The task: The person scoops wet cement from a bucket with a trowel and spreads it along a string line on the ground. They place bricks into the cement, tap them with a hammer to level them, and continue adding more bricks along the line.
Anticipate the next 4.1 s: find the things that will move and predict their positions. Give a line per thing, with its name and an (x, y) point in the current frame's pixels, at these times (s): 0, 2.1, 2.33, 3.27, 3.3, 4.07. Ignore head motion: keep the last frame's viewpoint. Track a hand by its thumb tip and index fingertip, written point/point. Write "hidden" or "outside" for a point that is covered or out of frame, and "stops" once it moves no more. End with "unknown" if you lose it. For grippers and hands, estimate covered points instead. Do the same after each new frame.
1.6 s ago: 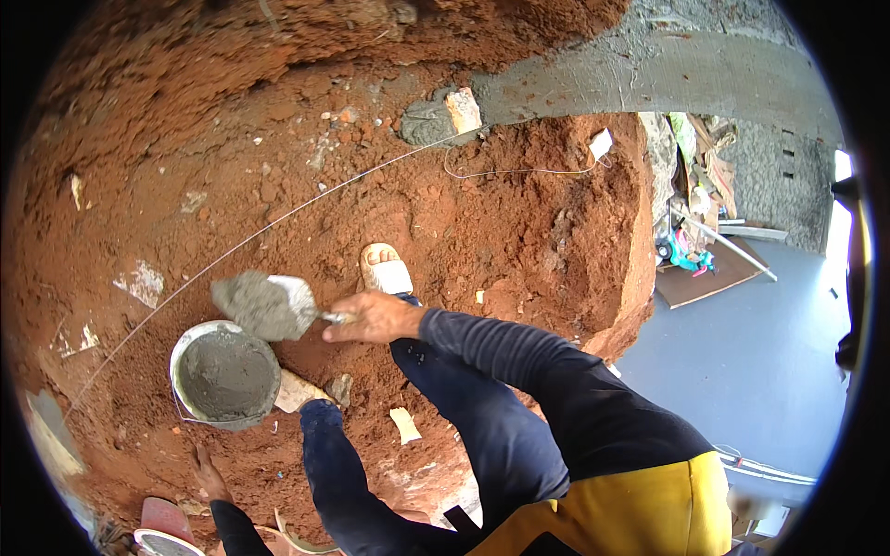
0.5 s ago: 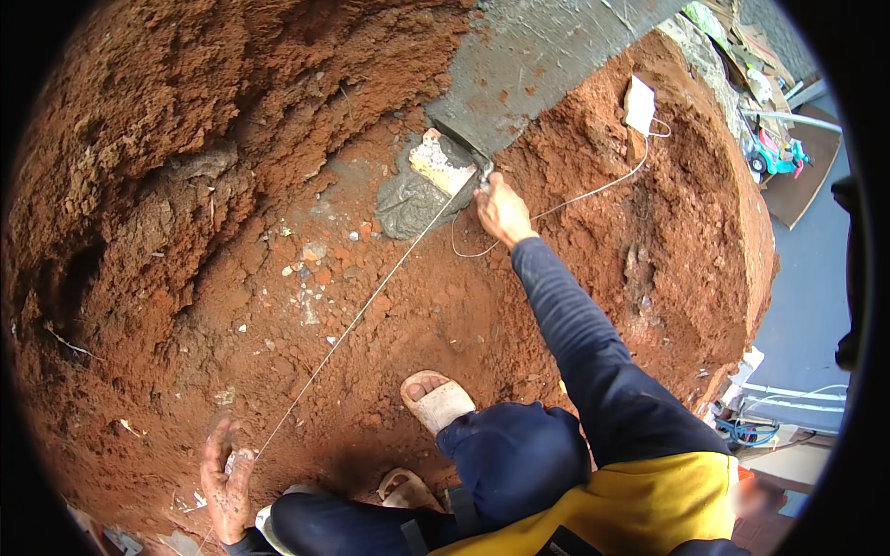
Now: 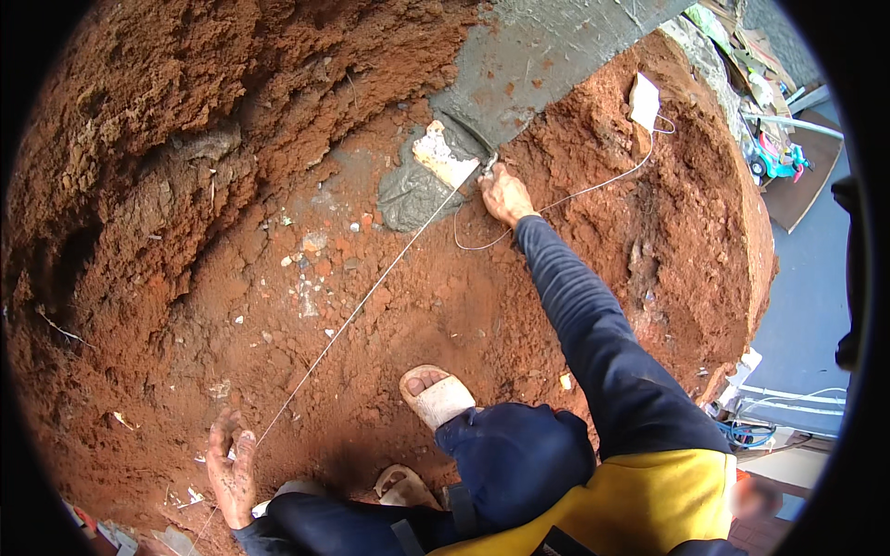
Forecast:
steel trowel with pale handle: (474, 142) (485, 133) (436, 241) (451, 358) stops
white-stained brick piece: (442, 156) (442, 156) (442, 156) (435, 173) stops
left hand: (248, 435)/(228, 411) (297, 430)/(271, 405) (296, 441)/(272, 410) (312, 386)/(295, 355) (306, 387)/(289, 358) (245, 419)/(227, 395)
right hand: (482, 180)/(493, 175) (481, 166)/(479, 150) (462, 285)/(468, 279) (403, 158)/(416, 134) (403, 161)/(419, 139) (412, 148)/(425, 128)

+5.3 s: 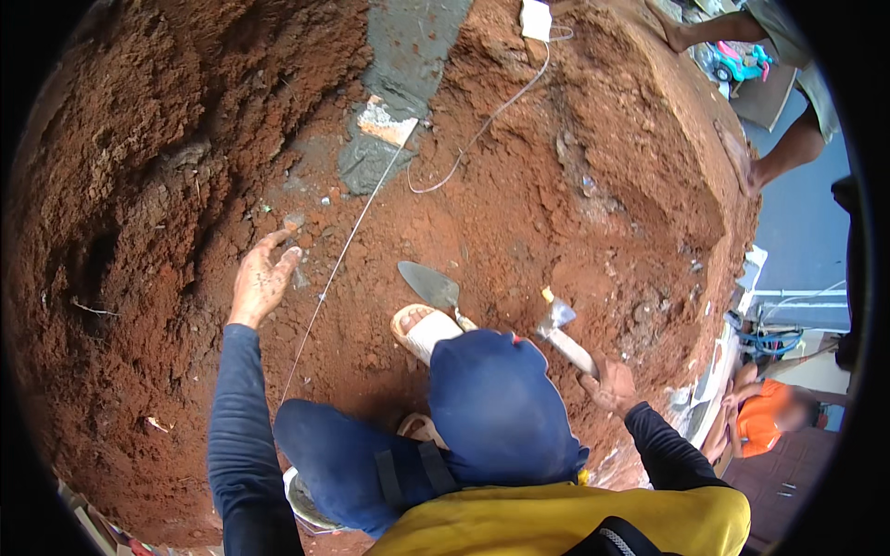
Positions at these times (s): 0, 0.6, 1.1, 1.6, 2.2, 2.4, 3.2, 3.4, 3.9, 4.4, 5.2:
steel trowel with pale handle: (434, 288) (434, 288) (434, 288) (434, 288) (434, 288) (434, 288) (439, 287) (439, 286) (457, 160) (432, 115) (398, 124)
hatchet hammer with wooden handle: (569, 343) (402, 106) (401, 95) (408, 94) (435, 108) (506, 277) (499, 315) stops
left hand: (299, 252)/(286, 229) (368, 127)/(357, 123) (376, 115)/(358, 124) (374, 114)/(356, 124) (369, 114)/(354, 118) (360, 165)/(346, 167) (303, 325)/(283, 305) (344, 357)/(321, 328) (310, 375)/(287, 353) (306, 368)/(282, 349) (301, 365)/(277, 349)
right hand: (577, 377)/(590, 361) (425, 147)/(432, 136) (425, 145)/(429, 135) (429, 146)/(434, 134) (473, 230)/(484, 231) (524, 358)/(543, 361) (484, 357)/(488, 334) (477, 348)/(481, 325) (478, 215)/(491, 206) (444, 158)/(456, 149) (397, 173)/(410, 165)

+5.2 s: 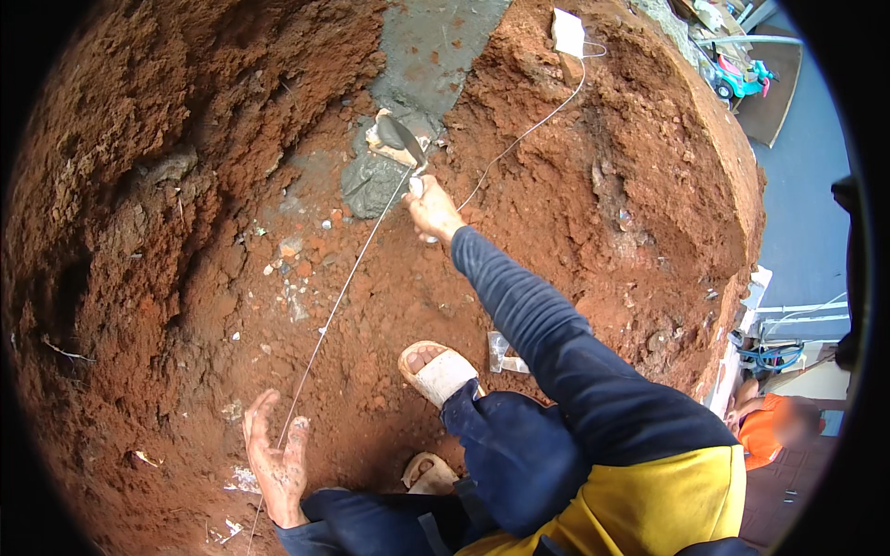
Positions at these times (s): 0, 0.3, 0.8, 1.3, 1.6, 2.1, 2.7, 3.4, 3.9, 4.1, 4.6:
steel trowel with pale handle: (406, 143) (426, 132) (382, 167) (311, 436) (316, 486) (353, 505) (307, 411) (309, 463) (347, 494) (356, 509) (317, 503)
white cement bucket with wire handle: (292, 544) (292, 544) (292, 544) (337, 526) (328, 531) (320, 532) (322, 521) (312, 540) (321, 539) stops
left hand: (303, 422)/(274, 399) (297, 423)/(270, 398) (240, 540)/(228, 536) (354, 545)/(349, 538) (345, 543)/(328, 539) (327, 536)/(311, 532) outside/(329, 547) (325, 548)/(306, 537) (323, 547)/(311, 536) (323, 542)/(307, 532) outside/(323, 549)
right hand: (406, 197)/(419, 189) (421, 180)/(435, 173) (414, 208)/(418, 192) (348, 442)/(342, 423) (321, 466)/(314, 486) (371, 500)/(376, 476) (347, 389)/(349, 374) (334, 451)/(322, 429) (363, 497)/(365, 473) (369, 508)/(378, 483) (345, 485)/(365, 465)

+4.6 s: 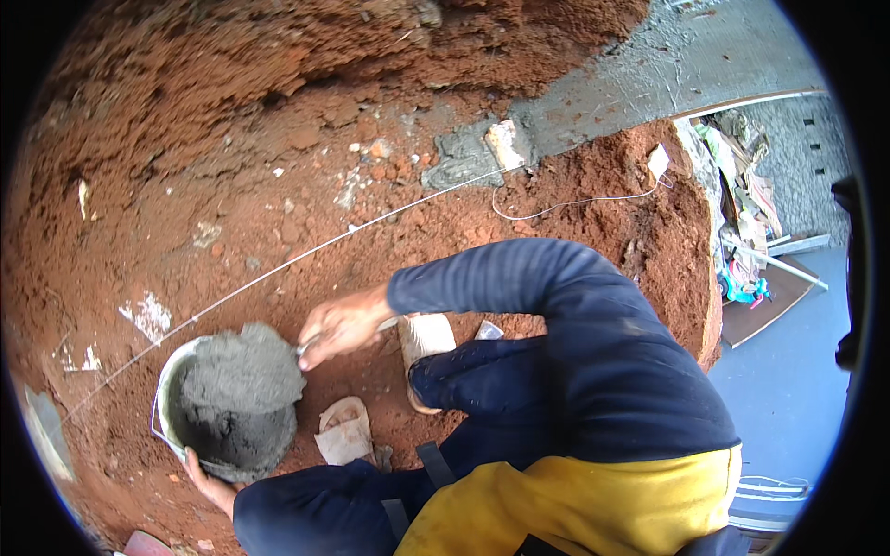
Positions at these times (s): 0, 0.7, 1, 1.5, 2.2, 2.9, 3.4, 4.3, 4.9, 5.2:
steel trowel with pale handle: (259, 367) (472, 161) (474, 150) (229, 390) (267, 410) (337, 240) (322, 251) (284, 392) (231, 403) (214, 356)
white cement bucket with wire handle: (225, 414) (218, 412) (223, 403) (233, 397) (244, 391) (225, 409) (234, 401) (249, 395) (234, 400) (236, 396)
left hand: (185, 452)/(184, 440) (178, 456)/(187, 442) (185, 444)/(184, 429) (202, 432)/(190, 413) (218, 428)/(197, 407) (189, 451)/(187, 437) (210, 437)/(198, 421) (229, 428)/(200, 404) (205, 438)/(190, 418) (211, 435)/(196, 415)
right hand: (307, 365)/(333, 361) (500, 180)/(508, 172) (505, 165)/(516, 157) (265, 383)/(270, 363) (288, 415)/(309, 402) (406, 250)/(391, 242) (379, 265)/(377, 244) (296, 390)/(314, 378) (273, 390)/(265, 373) (272, 347)/(261, 325)

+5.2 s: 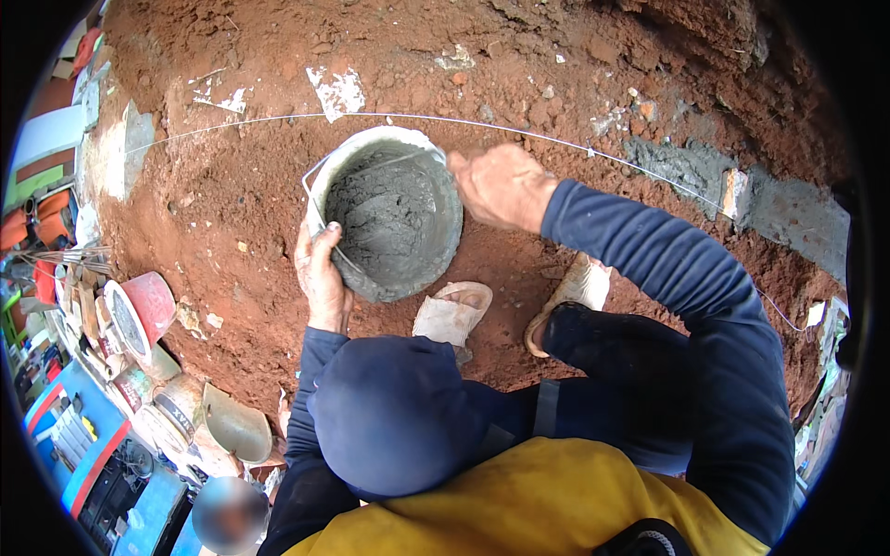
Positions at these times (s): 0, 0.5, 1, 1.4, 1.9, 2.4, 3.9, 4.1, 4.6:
steel trowel with pale handle: (398, 161) (406, 255) (580, 181) (719, 171) (505, 137) (388, 58) (727, 182) (709, 187) outside
white cement bucket with wire handle: (385, 213) (395, 217) (356, 217) (359, 219) (360, 195) (342, 150) (303, 90) (312, 89) (462, 52)
left hand: (336, 232)/(329, 203) (346, 233)/(339, 203) (294, 226)/(287, 208) (298, 231)/(291, 207) (301, 234)/(282, 191) (294, 188)/(268, 128) (180, 124)/(193, 107) (178, 123)/(190, 102) (313, 29)/outside
right hand: (468, 193)/(468, 166) (433, 275)/(440, 282) (621, 235)/(610, 211) (723, 199)/(727, 198) (600, 198)/(590, 162) (448, 105)/(456, 84) (720, 206)/(726, 209) (705, 202)/(711, 207) (578, 105)/(575, 64)

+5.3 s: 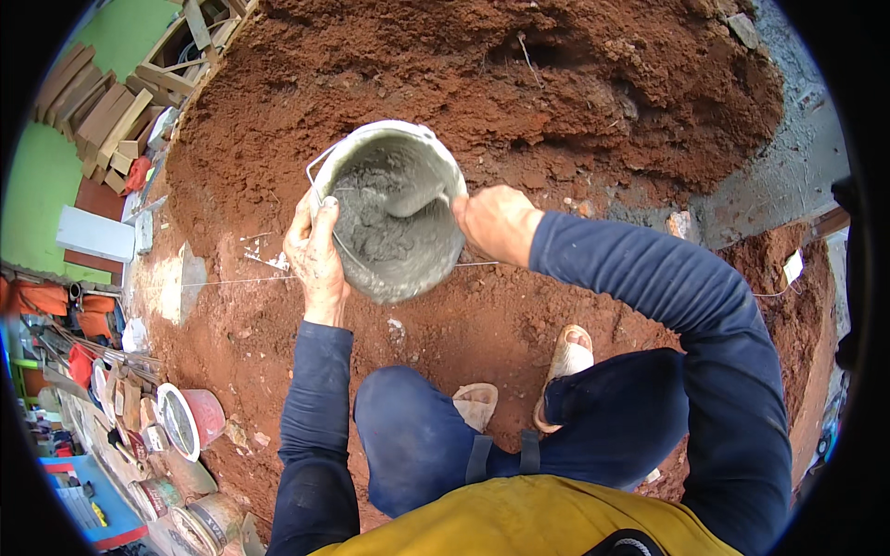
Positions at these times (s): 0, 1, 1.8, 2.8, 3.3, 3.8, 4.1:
steel trowel with pale handle: (420, 199) (443, 236) (553, 199) (397, 247) (600, 195) (601, 243) (420, 316)
white cement bucket with wire handle: (389, 210) (449, 191) (340, 261) (396, 206) (272, 376) (212, 467) (149, 368)
left hand: (338, 205)/(331, 183) (382, 173)/(381, 133) (267, 273)/(270, 260) (332, 212)/(321, 184) (238, 421)/(235, 412) (197, 516)/(194, 510) (152, 414)/(156, 420)
right hand: (467, 214)/(476, 207) (452, 262)/(468, 284) (588, 236)/(595, 222) (437, 262)/(440, 294) (628, 224)/(640, 217) (626, 286)/(631, 280) (451, 364)/(469, 358)

